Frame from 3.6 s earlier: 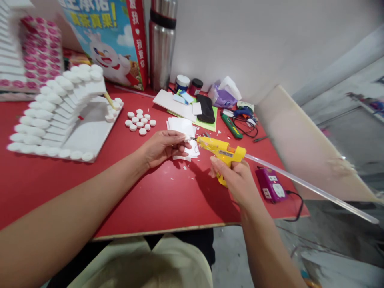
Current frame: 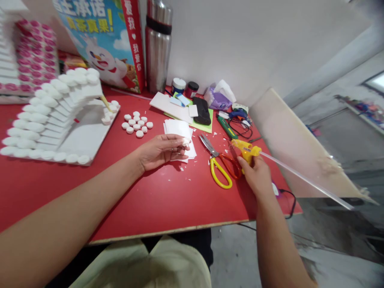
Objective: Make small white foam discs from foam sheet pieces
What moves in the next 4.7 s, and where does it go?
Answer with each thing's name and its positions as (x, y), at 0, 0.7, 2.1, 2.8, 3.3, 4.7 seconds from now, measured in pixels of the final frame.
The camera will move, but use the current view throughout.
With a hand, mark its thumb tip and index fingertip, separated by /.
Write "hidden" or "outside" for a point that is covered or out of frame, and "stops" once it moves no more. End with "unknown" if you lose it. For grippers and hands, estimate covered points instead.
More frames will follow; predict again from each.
right hand: (238, 157)/(242, 160) (191, 133)/(187, 130) (189, 137)/(189, 138) (186, 141)/(188, 144) stops

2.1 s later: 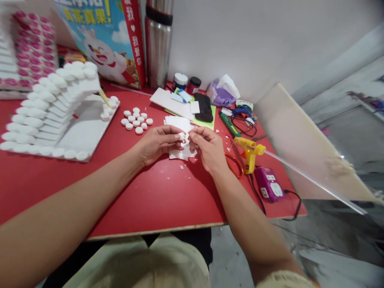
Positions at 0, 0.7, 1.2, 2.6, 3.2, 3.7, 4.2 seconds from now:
left hand: (185, 137)/(182, 135) (188, 139)/(183, 139) (190, 139)/(182, 140) (188, 135)/(182, 133) (193, 140)/(186, 139) (192, 141)/(186, 138) (186, 135)/(183, 131)
right hand: (190, 133)/(190, 135) (187, 138)/(188, 142) (187, 138)/(188, 142) (188, 137)/(191, 141) (189, 136)/(194, 144) (189, 138)/(193, 148) (194, 135)/(185, 129)

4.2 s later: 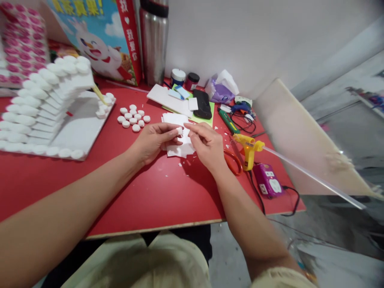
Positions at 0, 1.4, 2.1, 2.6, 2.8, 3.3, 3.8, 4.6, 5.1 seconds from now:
scissors with yellow and red handles: (226, 156) (226, 156) (216, 151) (216, 152) (217, 151) (203, 156) (199, 155) (199, 156) (218, 152)
small white foam disc: (181, 130) (182, 137) (181, 135) (181, 130) (181, 132) (183, 134) (184, 135) stops
left hand: (184, 131)/(181, 128) (183, 133)/(179, 137) (182, 133)/(182, 130) (183, 130)/(180, 132) (179, 133)/(181, 129) (182, 136)/(180, 131) (185, 139)/(181, 133) (187, 139)/(182, 135) (186, 139)/(185, 132)
right hand: (192, 132)/(183, 126) (188, 142)/(176, 134) (225, 160)/(225, 154) (218, 165)/(222, 154) (220, 165)/(222, 151) (190, 171)/(203, 150) (187, 169)/(199, 151) (192, 165)/(200, 155) (205, 161)/(217, 150)

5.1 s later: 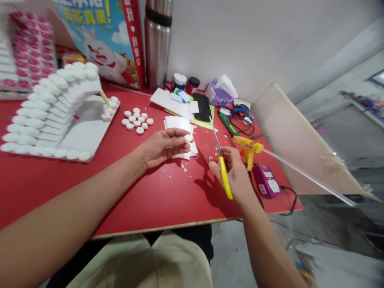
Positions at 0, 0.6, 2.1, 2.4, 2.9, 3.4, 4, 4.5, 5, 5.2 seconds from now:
scissors with yellow and red handles: (220, 154) (207, 162) (220, 153) (219, 154) (205, 148) (203, 150) (222, 149) (222, 147) (228, 146) (228, 146)
small white foam disc: (189, 138) (189, 141) (184, 136) (184, 134) (184, 135) (181, 135) (183, 135) (177, 131) (172, 132) (172, 132)
left hand: (188, 141)/(187, 134) (192, 146)/(186, 138) (188, 140)/(185, 133) (185, 134)/(183, 130) (184, 135)/(185, 130) (184, 137)/(184, 136) (183, 135)/(185, 132) (182, 136)/(178, 127) (172, 135)/(177, 118) (174, 135)/(180, 119)
right hand: (207, 163)/(218, 151) (193, 173)/(206, 157) (221, 161)/(224, 152) (215, 160)/(220, 154) (194, 165)/(204, 148) (191, 163)/(200, 149) (218, 156)/(222, 149) (221, 155)/(222, 151) (190, 137)/(193, 138) (170, 130)/(179, 138)

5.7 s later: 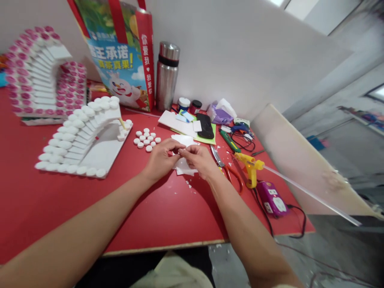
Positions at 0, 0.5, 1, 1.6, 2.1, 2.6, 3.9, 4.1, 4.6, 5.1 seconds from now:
small white foam disc: (179, 152) (166, 144) (161, 142) hidden hidden hidden (161, 143) (161, 143) hidden hidden
thin white sheet: (185, 142) (185, 142) (183, 150) (187, 152) (187, 152) (185, 154) (187, 147) stops
left hand: (183, 152)/(186, 151) (167, 143)/(165, 144) (164, 143)/(165, 138) (170, 142)/(173, 142) (173, 143)/(176, 144) (173, 144)/(177, 143) (188, 159)/(182, 162) (189, 159)/(181, 162) (189, 156)/(183, 161) (189, 152)/(183, 154)
right hand: (177, 148)/(186, 156) (195, 144)/(194, 152) (180, 167)/(182, 155) (192, 151)/(196, 157) (188, 149)/(191, 154) (188, 158)/(189, 160) (180, 157)/(190, 162) (179, 156)/(190, 162) (181, 154)/(190, 160) (182, 151)/(188, 158)

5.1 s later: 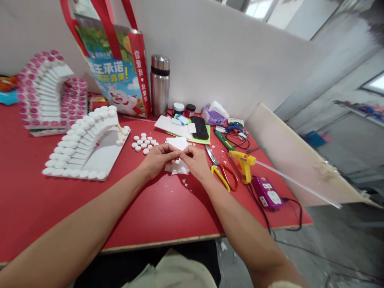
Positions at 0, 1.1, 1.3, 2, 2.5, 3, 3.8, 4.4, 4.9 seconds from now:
thin white sheet: (179, 146) (179, 146) (179, 148) (187, 152) (185, 160) (185, 157) stops
left hand: (182, 152)/(178, 155) (169, 141)/(168, 146) (169, 145)/(169, 142) (172, 141)/(167, 130) (180, 148)/(176, 148) (173, 148)/(175, 145) (181, 151)/(178, 158) (175, 152)/(179, 150) (175, 149)/(175, 148)
right hand: (177, 151)/(184, 158) (180, 156)/(183, 157) (170, 162)/(176, 158) (194, 142)/(196, 145) (187, 148)/(185, 147) (191, 149)/(188, 145) (191, 151)/(187, 148) (189, 154)/(187, 148) (200, 142)/(198, 143)

